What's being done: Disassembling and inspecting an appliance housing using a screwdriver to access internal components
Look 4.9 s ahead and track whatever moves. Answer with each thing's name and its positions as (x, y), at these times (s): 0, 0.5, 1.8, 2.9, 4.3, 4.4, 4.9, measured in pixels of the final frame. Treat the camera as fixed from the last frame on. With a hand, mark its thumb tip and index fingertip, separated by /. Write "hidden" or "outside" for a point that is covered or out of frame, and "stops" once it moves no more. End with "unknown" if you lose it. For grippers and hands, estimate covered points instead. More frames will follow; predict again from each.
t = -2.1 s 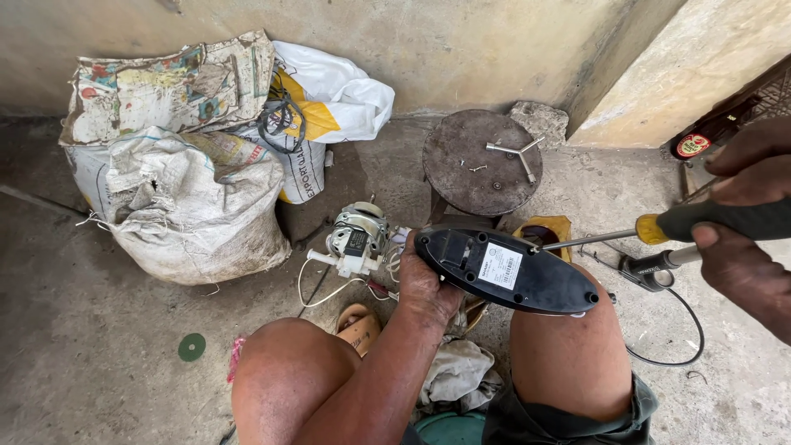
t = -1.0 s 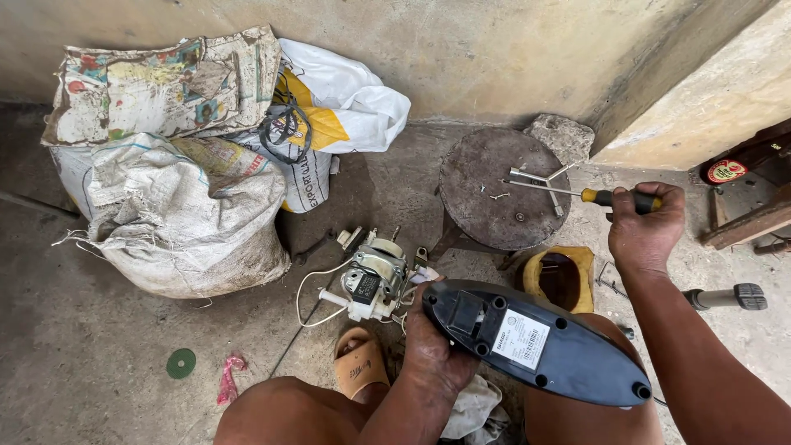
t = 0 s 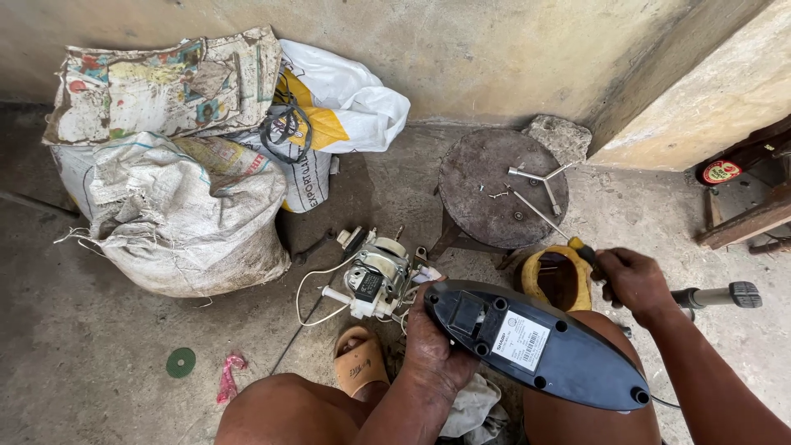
yellow and black screwdriver: (580, 247) (580, 259) (592, 280) (534, 223) outside outside outside
black oval base cover: (534, 345) (536, 346) (532, 349) (523, 340) (530, 305) (530, 304) (528, 295)
white fan housing with attached motor: (377, 274) (383, 272) (379, 275) (368, 270) (364, 237) (360, 232) (333, 236)
left hand: (440, 278)/(468, 290) (444, 277)/(469, 290) (442, 281)/(465, 292) (431, 275)/(448, 282) (455, 246)/(469, 253) (451, 247)/(463, 251) (448, 257)/(422, 226)
right hand: (598, 253)/(591, 259) (578, 266)/(582, 256) (588, 285)/(583, 276) (529, 233)/(538, 217) outside outside outside

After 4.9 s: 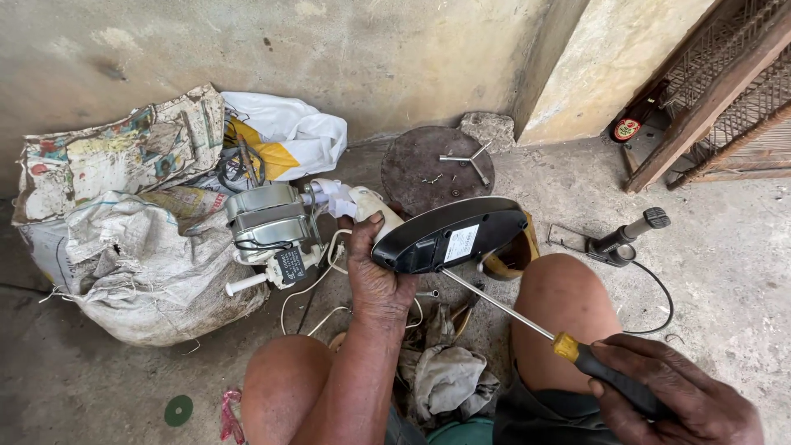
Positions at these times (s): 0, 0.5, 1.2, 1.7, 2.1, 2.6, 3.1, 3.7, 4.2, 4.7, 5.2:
yellow and black screwdriver: (571, 350) (515, 360) (510, 332) (514, 277) (477, 248) (459, 242) (501, 226) (679, 328) (722, 359) (766, 392) (731, 360)
black oval base cover: (450, 236) (443, 212) (439, 206) (411, 199) (389, 200) (390, 205) (424, 205) (526, 281) (568, 330) (579, 326) (530, 296)
white fan housing with attached motor: (284, 222) (319, 202) (319, 196) (283, 231) (260, 257) (259, 272) (284, 264) (347, 303) (386, 341) (403, 325) (364, 360)
left hand: (379, 219)/(357, 203) (369, 210)/(347, 182) (375, 206)/(349, 185) (342, 207)/(329, 202) (325, 210)/(330, 210) (326, 215)/(329, 216) (352, 211)/(357, 208) (441, 262)/(452, 257) (477, 307)/(482, 309) (492, 295)/(495, 299) (437, 299)/(447, 297)
right hand: (591, 388)/(595, 350) (550, 371)/(518, 363) (520, 346)/(522, 333) (535, 302)/(560, 277) (505, 293)/(505, 250) (495, 285)/(479, 224) (519, 266)/(528, 158) (735, 359)/(744, 301) unknown

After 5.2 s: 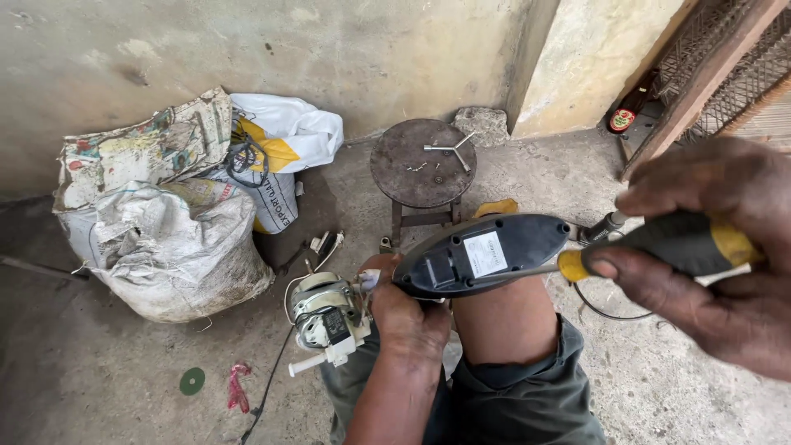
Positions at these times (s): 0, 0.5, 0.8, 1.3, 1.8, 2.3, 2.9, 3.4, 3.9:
yellow and black screwdriver: (581, 263) (621, 228) (626, 236) (598, 237) (579, 262) (568, 246) (567, 242) (574, 248) (575, 251)
black oval base cover: (482, 255) (508, 253) (526, 256) (518, 265) (520, 263) stops
white fan housing with attached motor: (334, 309) (347, 278) (377, 293) (378, 309) (377, 311) (380, 308) (381, 305) stops
left hand: (401, 259)/(408, 256) (428, 235)/(434, 235) (446, 249)/(454, 245) (441, 264)/(455, 263) (513, 305)/(490, 248) (508, 302)/(503, 251) (497, 311)/(473, 227) (497, 309)/(481, 234) (495, 311)/(479, 235)
right hand: (603, 261)/(637, 201) (649, 191)/(683, 153) (649, 199)/(681, 159) (604, 203)/(628, 158) (589, 253)/(596, 203) (599, 245)/(572, 206) (574, 233)/(573, 177) (618, 273)/(583, 188) (597, 263)/(593, 178)

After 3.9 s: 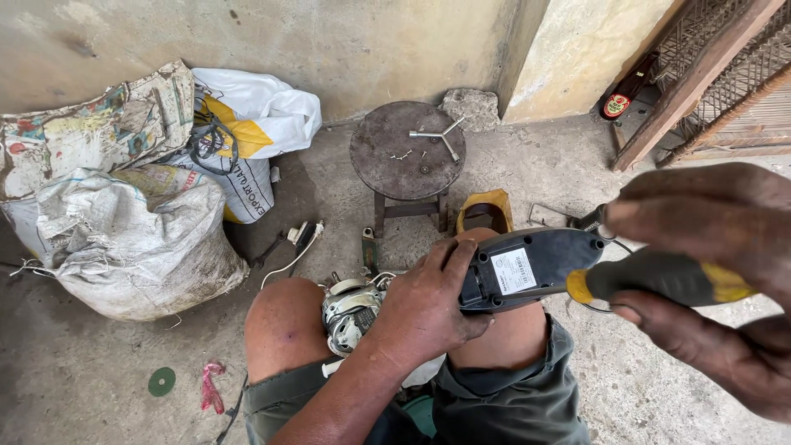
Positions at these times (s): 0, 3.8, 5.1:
yellow and black screwdriver: (591, 284) (704, 299) (641, 304)
black oval base cover: (519, 268) (559, 202) (557, 204)
white fan housing with attached motor: (356, 313) (501, 275) (501, 275)
left hand: (485, 324)/(470, 240) (511, 255)/(502, 200) (515, 211)/(503, 211)
right hand: (618, 301)/(619, 196) (635, 247)/(624, 180) (639, 243)/(638, 234)

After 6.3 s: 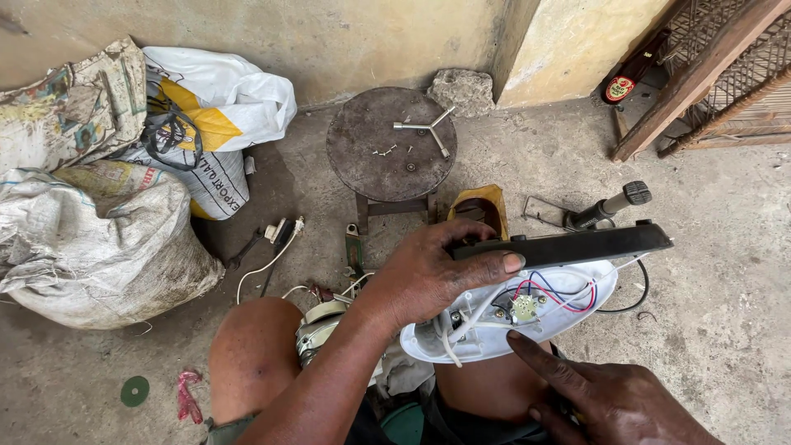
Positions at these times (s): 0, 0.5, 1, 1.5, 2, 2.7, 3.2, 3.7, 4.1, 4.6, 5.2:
yellow and black screwdriver: (565, 405) (560, 400) hidden hidden hidden hidden (607, 384) (601, 363) (610, 361) (643, 326) (640, 321)
black oval base cover: (559, 250) (551, 238) (553, 236) (553, 238) (552, 242) (550, 241) (556, 248) (547, 247) (540, 247) (544, 246) (533, 242)
left hand: (513, 262)/(497, 243) (510, 258)/(493, 241) (511, 257)/(494, 240) (509, 259)/(493, 239) (507, 261)/(493, 238) (505, 260)/(492, 241) (506, 264)/(493, 243) (497, 267)/(485, 246) (492, 265)/(479, 252) (512, 270)/(491, 236) (485, 324)/(461, 260)
right hand: (542, 415)/(524, 340) (529, 407)/(515, 333) (540, 406)/(529, 342) (525, 406)/(513, 340) (525, 307)/(500, 290) (515, 307)/(508, 293) (574, 323)/(571, 299) (580, 300)/(571, 288) (582, 292)/(582, 284) (599, 259)/(608, 212) (626, 253)/(622, 218)

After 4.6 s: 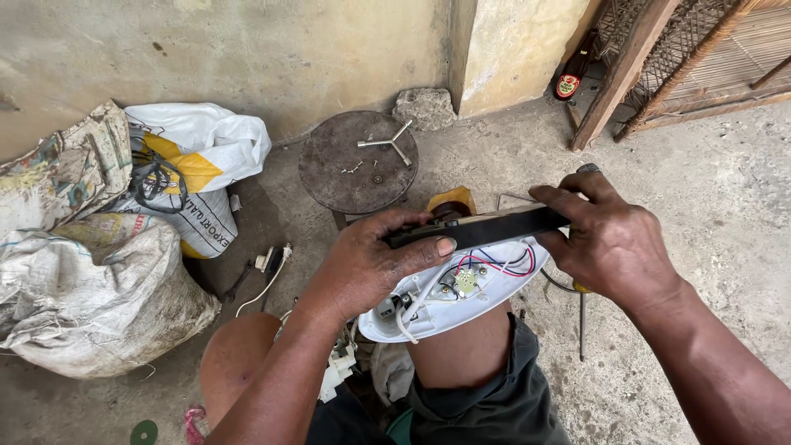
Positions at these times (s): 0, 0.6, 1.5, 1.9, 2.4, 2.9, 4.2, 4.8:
black oval base cover: (482, 227) (482, 229) (482, 218) (491, 222) (496, 232) (497, 241) (498, 229) (495, 221)
white fan housing with attached motor: (452, 290) (463, 289) (468, 279) (470, 276) (468, 279) (465, 284) (460, 288) (457, 281)
left hand: (445, 247)/(435, 225) (432, 296)/(399, 243) (464, 303)/(448, 279) (463, 300)/(446, 282) (458, 296)/(441, 288) (449, 293)/(436, 295) (426, 348)/(409, 263) (414, 338)/(409, 255)
right hand: (537, 234)/(535, 192) (560, 226)/(550, 195) (562, 222)/(555, 195) (563, 221)/(554, 193) (568, 223)/(554, 197) (575, 231)/(554, 202) (575, 229)/(563, 201) (571, 223)/(562, 199)

